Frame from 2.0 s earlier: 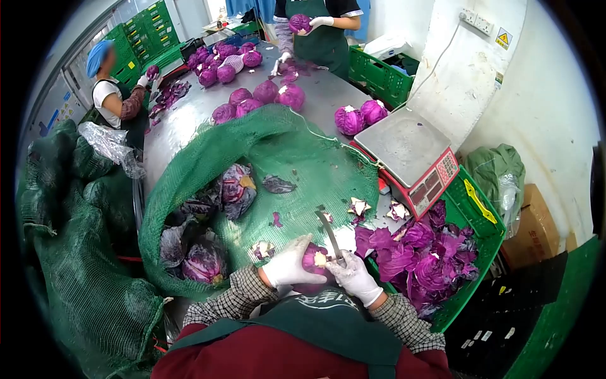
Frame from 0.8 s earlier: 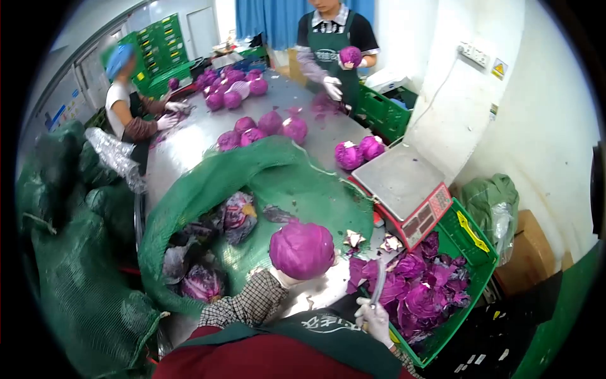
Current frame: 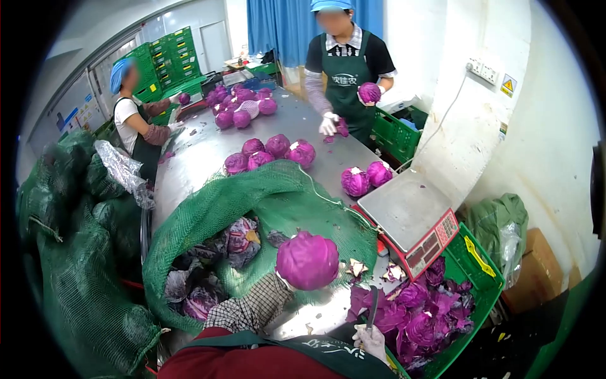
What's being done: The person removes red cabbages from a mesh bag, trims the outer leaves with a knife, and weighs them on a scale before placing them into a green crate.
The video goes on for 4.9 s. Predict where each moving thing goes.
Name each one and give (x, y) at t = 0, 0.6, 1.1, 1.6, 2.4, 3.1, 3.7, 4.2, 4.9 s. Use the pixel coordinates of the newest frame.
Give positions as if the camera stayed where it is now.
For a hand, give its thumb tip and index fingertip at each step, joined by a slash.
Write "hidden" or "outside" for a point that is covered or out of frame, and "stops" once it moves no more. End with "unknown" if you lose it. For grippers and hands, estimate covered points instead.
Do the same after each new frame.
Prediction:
trimmed bright purple cabbage: (307, 261) (314, 265) (315, 272) (316, 273) (314, 279) (271, 154) (242, 141) stops
knife with wooden handle: (371, 315) (353, 292) (340, 288) (329, 277) (356, 273) (359, 274) (360, 273) (362, 276) (365, 269)
left hand: (300, 240)/(330, 246) (312, 280)/(325, 244) (318, 283)/(316, 249) (324, 281)/(314, 256) (319, 294)/(307, 256) (245, 148)/(264, 148) (252, 132)/(229, 136) (235, 143)/(231, 145) (186, 272)/(174, 255)
right hand: (359, 329)/(357, 328) (346, 313)/(347, 308) (336, 294)/(339, 288) (337, 292)/(340, 289) (350, 289)/(352, 287) (353, 292)/(356, 291) (353, 287)/(356, 288) (355, 295)/(355, 290) (358, 285)/(359, 286)

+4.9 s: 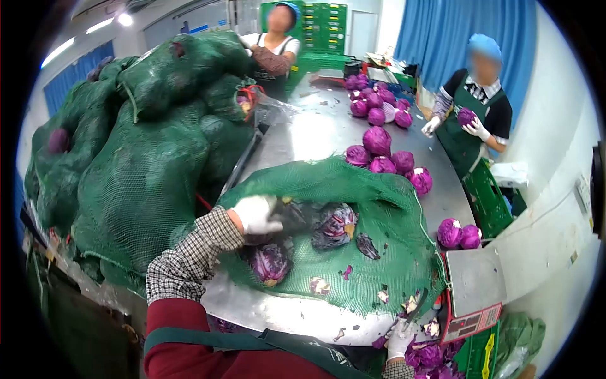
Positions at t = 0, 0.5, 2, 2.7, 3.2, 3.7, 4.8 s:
knife with wooden handle: (415, 311) (416, 307) (418, 314) (420, 312) (424, 310) (421, 336) (406, 335)
dark red cabbage with outer leaves: hidden (282, 228) (393, 288) (400, 281) (396, 285) (384, 317) (390, 314)
open green mesh bag: (331, 232) (331, 232) (357, 212) (360, 238) stops
left hand: (280, 227)/(274, 205) (288, 215)/(276, 203) (412, 156)/(409, 146) (397, 299)/(405, 265) (404, 305)/(406, 264) (393, 329)/(391, 293) (397, 334)/(416, 296)
right hand: (401, 321)/(400, 322) (400, 321)/(400, 321) (402, 326)/(401, 324) (403, 324)/(401, 322) (406, 323)/(407, 318) (405, 346)/(410, 338) (396, 345)/(400, 344)

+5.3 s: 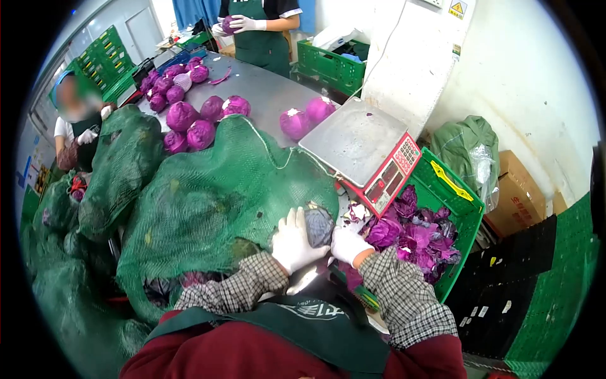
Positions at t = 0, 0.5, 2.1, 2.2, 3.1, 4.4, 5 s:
knife with wooden handle: (331, 237) (331, 231) (419, 231) (421, 232) (343, 243) (359, 234) (329, 235)
dark red cabbage with outer leaves: (314, 228) (304, 238) (313, 244) (317, 245) (326, 243) (313, 239) (309, 248)
left hand: (325, 250)/(297, 209) (312, 269)/(288, 226) (316, 270)/(312, 224) (320, 273)/(318, 225) (339, 259)/(323, 218) (310, 267)/(291, 223) (311, 272)/(295, 220)
right hand: (333, 242)/(336, 239) (330, 252)/(335, 239) (406, 246)/(409, 237) (409, 245)/(411, 235) (341, 258)/(344, 240) (350, 253)/(354, 238) (330, 260)/(329, 243)

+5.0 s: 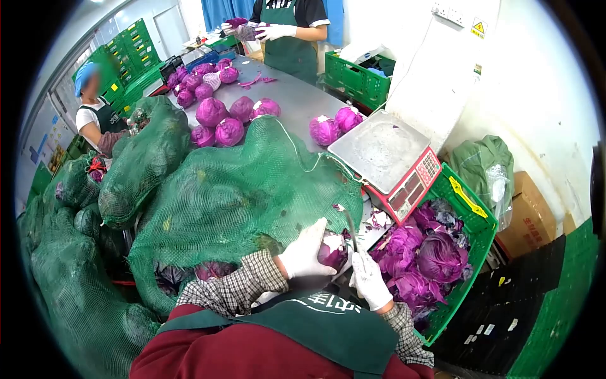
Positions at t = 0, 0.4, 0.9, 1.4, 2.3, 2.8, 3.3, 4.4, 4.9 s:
knife with wooden handle: (353, 237) (346, 237) (348, 231) hidden hidden hidden hidden (352, 244) (374, 244)
dark red cabbage with outer leaves: (329, 251) (330, 252) (337, 251) (345, 261) (336, 258) (330, 255) (326, 247) (320, 258) (329, 255)
left hand: (334, 271)/(322, 219) (336, 273)/(326, 223) (340, 268)/(329, 225) (338, 285)/(334, 243) unknown
right hand: (352, 261)/(353, 244) (350, 261)/(347, 248) (353, 241)/(353, 244) (367, 240)/(369, 237) unknown

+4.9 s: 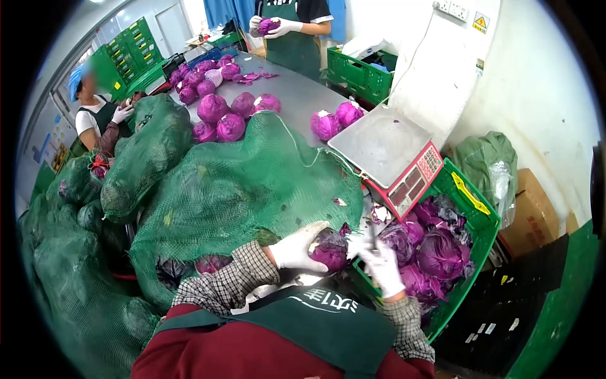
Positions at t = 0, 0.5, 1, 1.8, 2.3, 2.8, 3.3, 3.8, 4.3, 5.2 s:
knife with wooden handle: (373, 239) (361, 239) (436, 227) hidden hidden hidden (365, 224) (442, 229) (347, 220) (385, 208)
dark red cabbage with outer leaves: (328, 249) (326, 245) (322, 234) (333, 242) (336, 242) (339, 242) (342, 242) (325, 242) (315, 228) (295, 223)
left hand: (324, 271)/(324, 223) (318, 257)/(319, 215) (326, 240)/(306, 210) (332, 259)/(324, 217) unknown
right hand: (359, 253)/(363, 244) (353, 250)/(353, 253) (419, 242)/(418, 240) (342, 245)/(342, 237) unknown

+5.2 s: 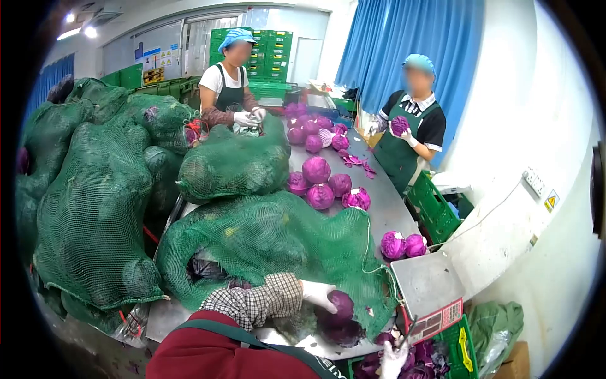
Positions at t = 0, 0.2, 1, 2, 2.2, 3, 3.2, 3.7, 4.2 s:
knife with wooden handle: (406, 334) (366, 326) (374, 333) (393, 350) (389, 339) (371, 348) (371, 346) (393, 337) (408, 365)
dark red cabbage with outer leaves: (335, 309) (340, 308) (337, 304) (365, 334) (367, 335) (359, 344) (360, 343) (358, 344) (342, 332)
loose purple cabbage leaf: hidden hidden hidden hidden hidden hidden hidden (381, 340) (387, 357)
left hand: (335, 314)/(337, 294) (348, 321)/(345, 283) (346, 314)/(341, 287) (364, 318)/(371, 320) (352, 354)/(370, 315) (348, 358)/(371, 327) (350, 358)/(371, 325) (344, 359)/(367, 332) (351, 325)/(345, 313)
right hand: (386, 342)/(393, 334) (354, 344)/(355, 336) (356, 350)/(360, 349) (376, 359)/(378, 349) (381, 343)/(373, 345) (366, 360)/(373, 349) (364, 358)/(376, 348) (381, 350)/(386, 346) (405, 371)/(391, 374)

